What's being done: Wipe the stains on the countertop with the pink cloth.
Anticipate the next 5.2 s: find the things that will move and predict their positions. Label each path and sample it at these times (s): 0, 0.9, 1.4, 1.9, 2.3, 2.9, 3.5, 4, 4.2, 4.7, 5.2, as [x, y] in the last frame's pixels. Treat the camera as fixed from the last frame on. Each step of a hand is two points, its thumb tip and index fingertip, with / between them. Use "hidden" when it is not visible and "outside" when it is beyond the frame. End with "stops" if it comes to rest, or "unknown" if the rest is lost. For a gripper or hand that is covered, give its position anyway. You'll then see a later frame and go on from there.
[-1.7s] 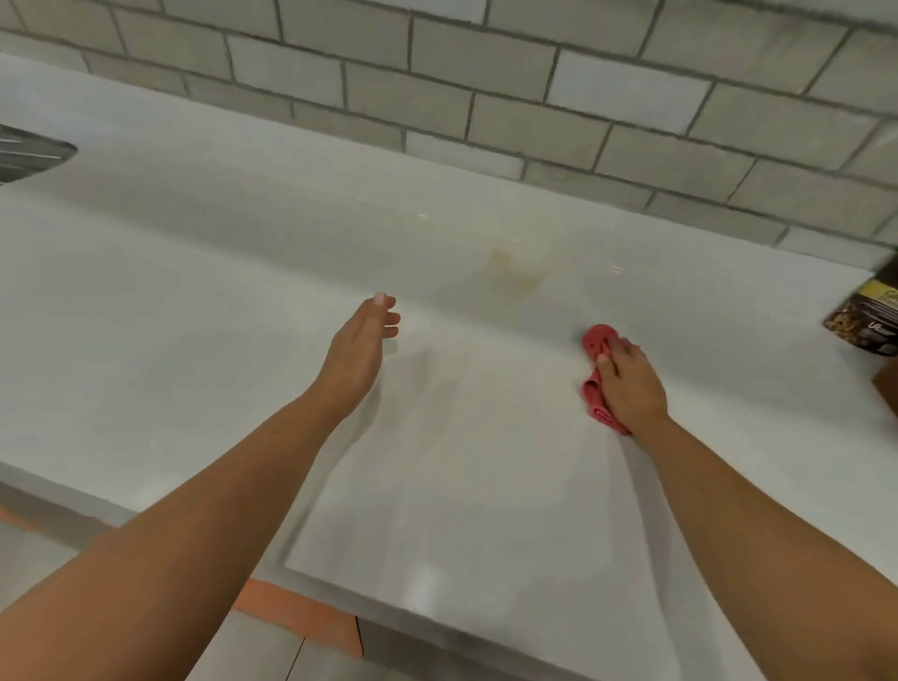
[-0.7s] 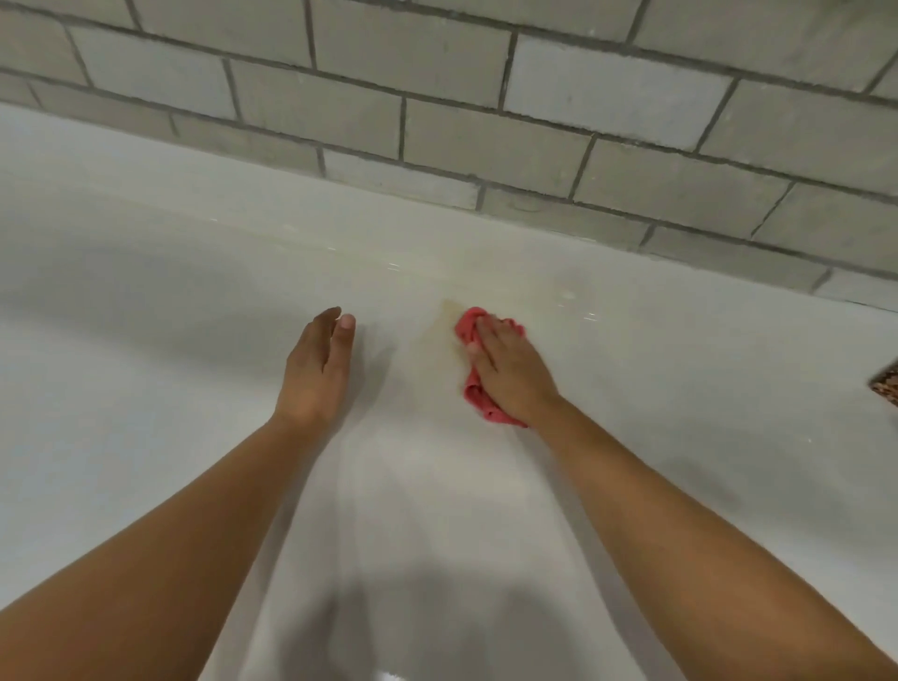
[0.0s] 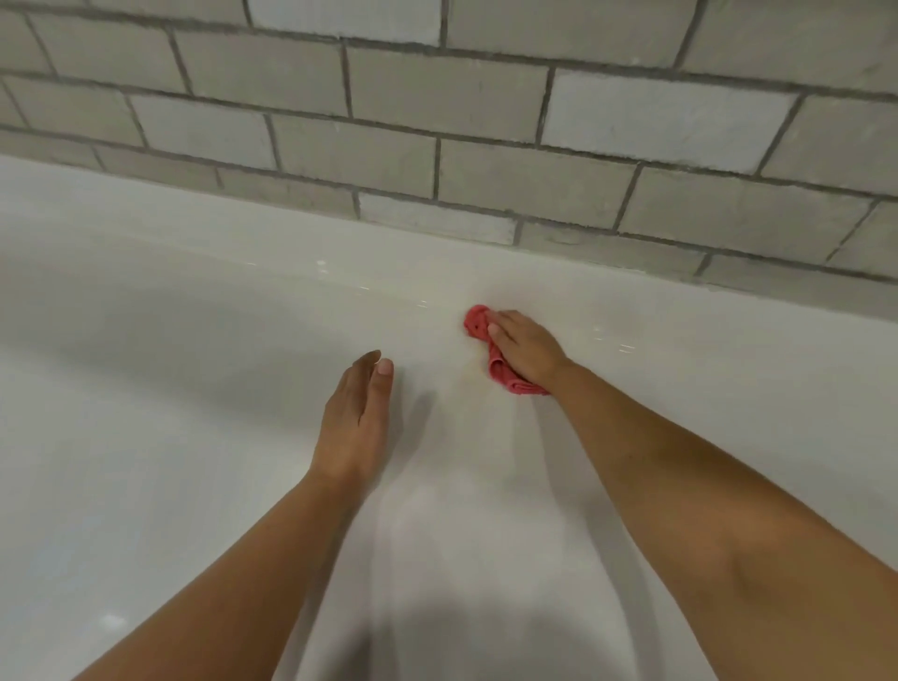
pink cloth: [500, 351] [427, 335] [609, 378] [468, 543] [482, 391] [574, 366] [364, 350] [740, 469] [583, 438] [396, 455] [734, 616]
left hand: [381, 360]/[379, 345] [353, 352]/[366, 338] [358, 352]/[372, 341] [317, 339]/[357, 344] [229, 344]/[249, 340] [206, 337]/[240, 329] [191, 336]/[226, 322] [208, 342]/[247, 349] [123, 380]/[182, 374] [13, 491]/[85, 452] outside/[55, 475]
right hand: [493, 325]/[488, 311] [410, 313]/[405, 300] [597, 355]/[587, 338] [425, 537]/[406, 475] [454, 368]/[448, 357] [538, 337]/[573, 345] [315, 323]/[320, 306] [727, 465]/[749, 465] [539, 436]/[582, 415] [323, 456]/[336, 418] [630, 635]/[738, 629]

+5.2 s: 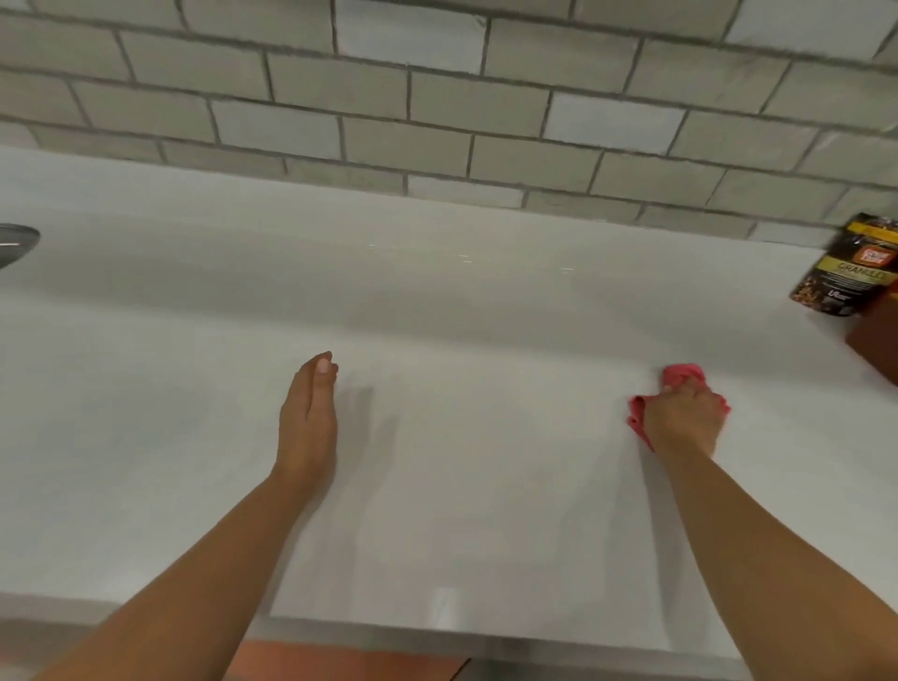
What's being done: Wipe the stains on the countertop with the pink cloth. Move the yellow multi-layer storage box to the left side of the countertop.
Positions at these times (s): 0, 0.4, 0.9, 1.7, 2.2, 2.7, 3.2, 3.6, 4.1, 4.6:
pink cloth: [678, 407] [305, 461] [624, 488] [712, 519] [347, 499] [318, 473] stops
left hand: [318, 362]/[330, 350] [229, 398]/[256, 380] [470, 446]/[459, 417] [423, 460]/[435, 434] [205, 441]/[252, 413] [460, 423]/[474, 396] outside outside outside outside
right hand: [635, 405]/[684, 391] [283, 456]/[284, 413] [627, 474]/[616, 436] [698, 503]/[738, 486] [325, 478]/[345, 445] [496, 508]/[475, 481] outside outside outside outside

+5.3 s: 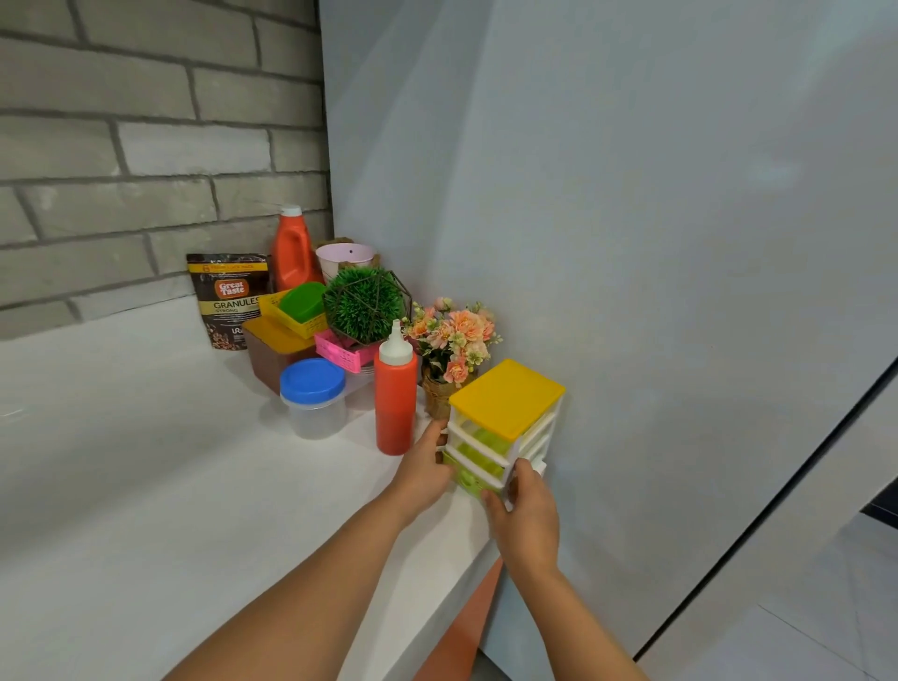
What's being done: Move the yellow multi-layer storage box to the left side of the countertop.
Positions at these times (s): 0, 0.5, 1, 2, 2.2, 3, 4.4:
yellow-topped multi-layer storage box: [502, 427] [462, 466] [260, 502] hidden hidden hidden hidden
left hand: [450, 465]/[457, 420] [404, 499]/[406, 450] [200, 577]/[197, 507] unknown
right hand: [484, 489]/[496, 475] [434, 550]/[446, 546] [259, 607]/[273, 586] outside unknown

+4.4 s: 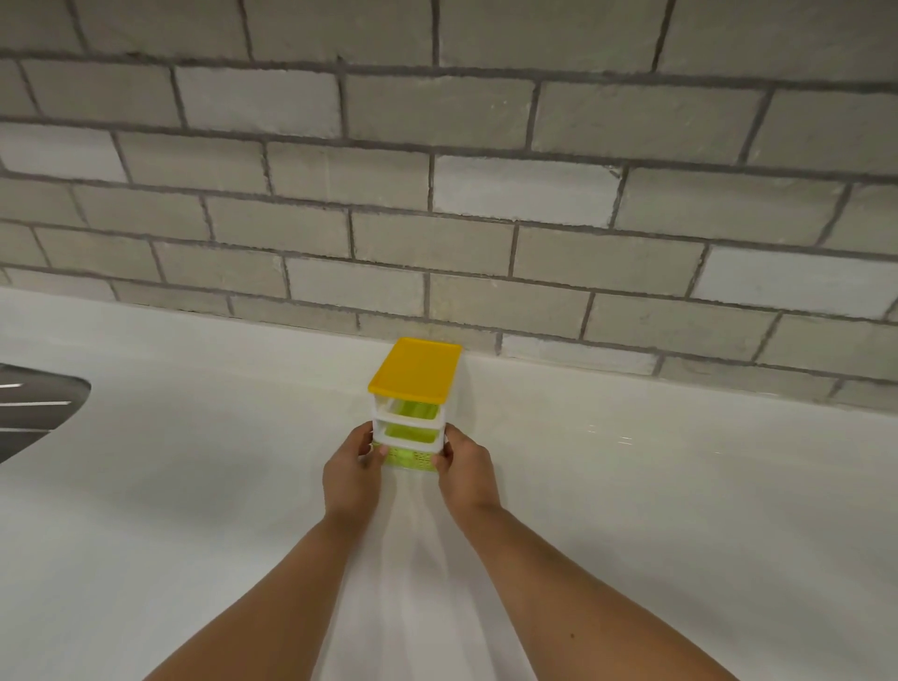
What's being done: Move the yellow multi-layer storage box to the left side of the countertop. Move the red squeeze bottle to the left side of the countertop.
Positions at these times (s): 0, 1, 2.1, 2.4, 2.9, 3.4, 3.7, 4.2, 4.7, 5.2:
red squeeze bottle: outside outside outside outside outside outside outside outside outside [496, 615]
left hand: [381, 447]/[383, 422] [538, 429]/[551, 440] outside outside unknown
right hand: [439, 455]/[431, 424] [613, 463]/[603, 452] unknown

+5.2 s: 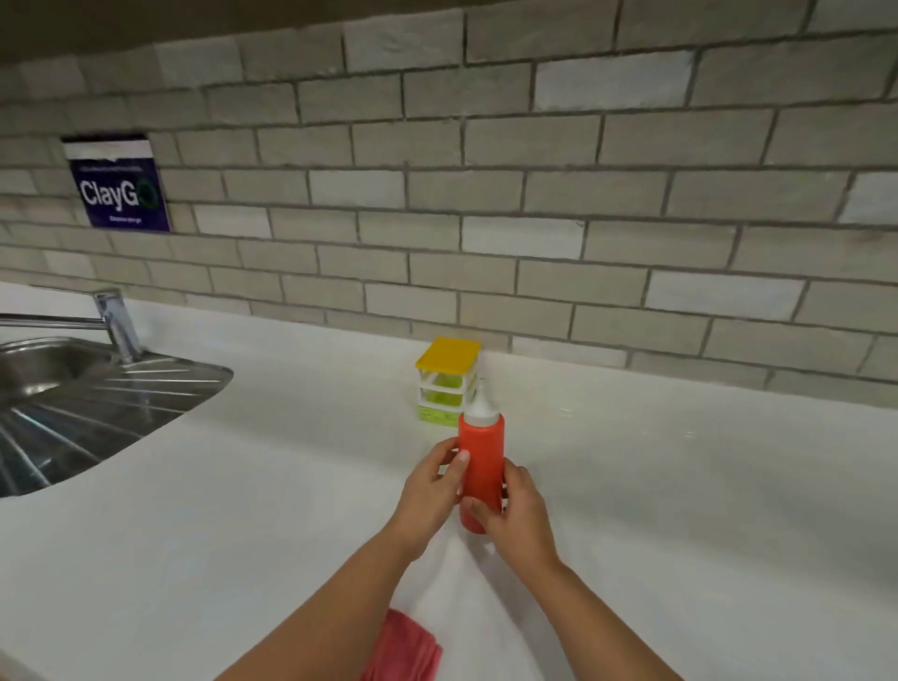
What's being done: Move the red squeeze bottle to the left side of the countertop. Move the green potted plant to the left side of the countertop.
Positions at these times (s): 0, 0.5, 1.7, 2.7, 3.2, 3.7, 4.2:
red squeeze bottle: [480, 463] [401, 420] [395, 361] [403, 354] [403, 354] hidden hidden
left hand: [465, 449]/[472, 436] [387, 412]/[396, 401] [379, 371]/[392, 370] [377, 355]/[384, 359] [527, 383]/[532, 387] outside outside
right hand: [465, 498]/[483, 462] [394, 452]/[414, 423] [384, 405]/[398, 383] [402, 417]/[397, 412] [565, 463]/[557, 456] outside outside

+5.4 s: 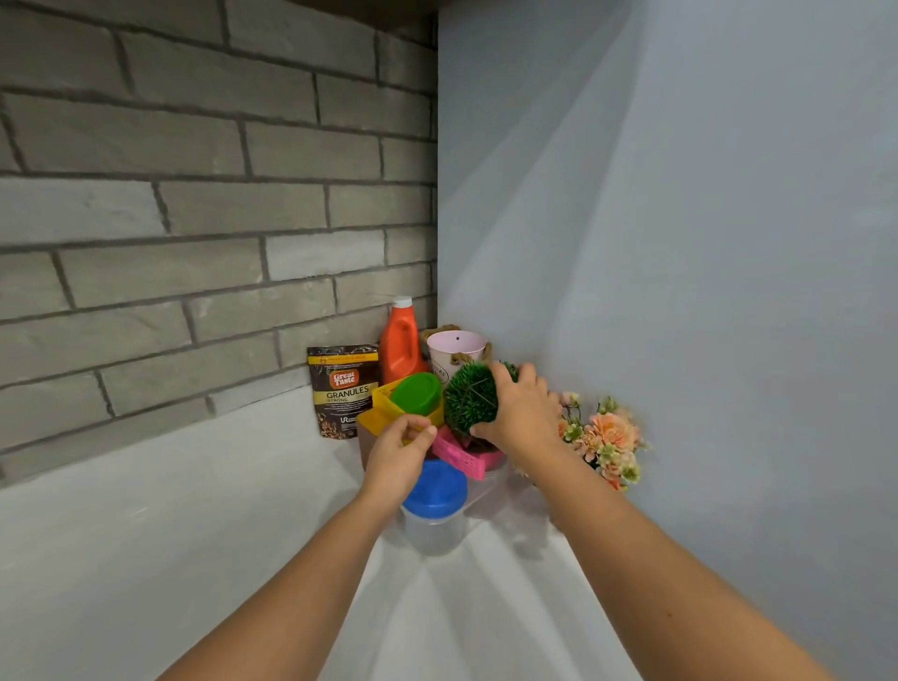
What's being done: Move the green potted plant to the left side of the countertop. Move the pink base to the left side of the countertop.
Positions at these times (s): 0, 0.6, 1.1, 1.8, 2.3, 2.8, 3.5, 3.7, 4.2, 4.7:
green plant in wire pot: [480, 403] [470, 393] [362, 369] [98, 508] [103, 527] [119, 517] stops
pink plastic base tray: [467, 452] [467, 452] [467, 452] [467, 452] [467, 452] [467, 452] [467, 452] [467, 452] [475, 435] [382, 438]
left hand: [432, 424]/[434, 425] [441, 405]/[441, 397] [334, 392]/[323, 377] [47, 544]/[30, 526] [63, 567]/[38, 551] [95, 568]/[63, 555] [218, 475]/[200, 459] [317, 457]/[308, 443] [418, 455]/[415, 433] [353, 440]/[356, 414]
right hand: [471, 424]/[490, 358] [460, 402]/[472, 356] [345, 384]/[363, 330] [81, 527]/[110, 471] [105, 540]/[118, 493] [138, 532]/[141, 486] [264, 446]/[269, 417] [383, 437]/[385, 417] [474, 454]/[474, 442] [400, 433]/[397, 419]

